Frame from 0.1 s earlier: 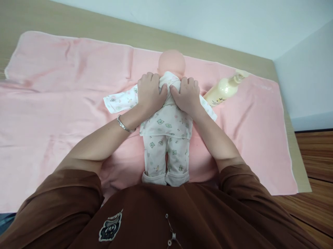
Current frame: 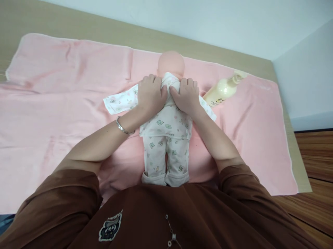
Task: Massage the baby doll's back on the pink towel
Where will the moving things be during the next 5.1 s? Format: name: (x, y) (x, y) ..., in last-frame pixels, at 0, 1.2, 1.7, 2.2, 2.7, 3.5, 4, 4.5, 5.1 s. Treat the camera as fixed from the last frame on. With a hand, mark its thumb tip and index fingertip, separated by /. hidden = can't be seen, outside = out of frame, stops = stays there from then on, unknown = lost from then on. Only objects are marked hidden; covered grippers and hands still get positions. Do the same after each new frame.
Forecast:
left hand: (165, 86)/(163, 86) (163, 88)/(164, 86) (169, 92)/(167, 83) (167, 88)/(164, 86) (167, 89)/(166, 84) (172, 87)/(162, 88) (171, 86)/(162, 88) (168, 85)/(161, 83) unknown
right hand: (171, 86)/(179, 86) (170, 93)/(176, 84) (173, 87)/(179, 86) (172, 90)/(177, 86) (172, 89)/(178, 84) (173, 85)/(178, 88) (173, 86)/(178, 88) (172, 88)/(174, 80) (170, 97)/(163, 80)

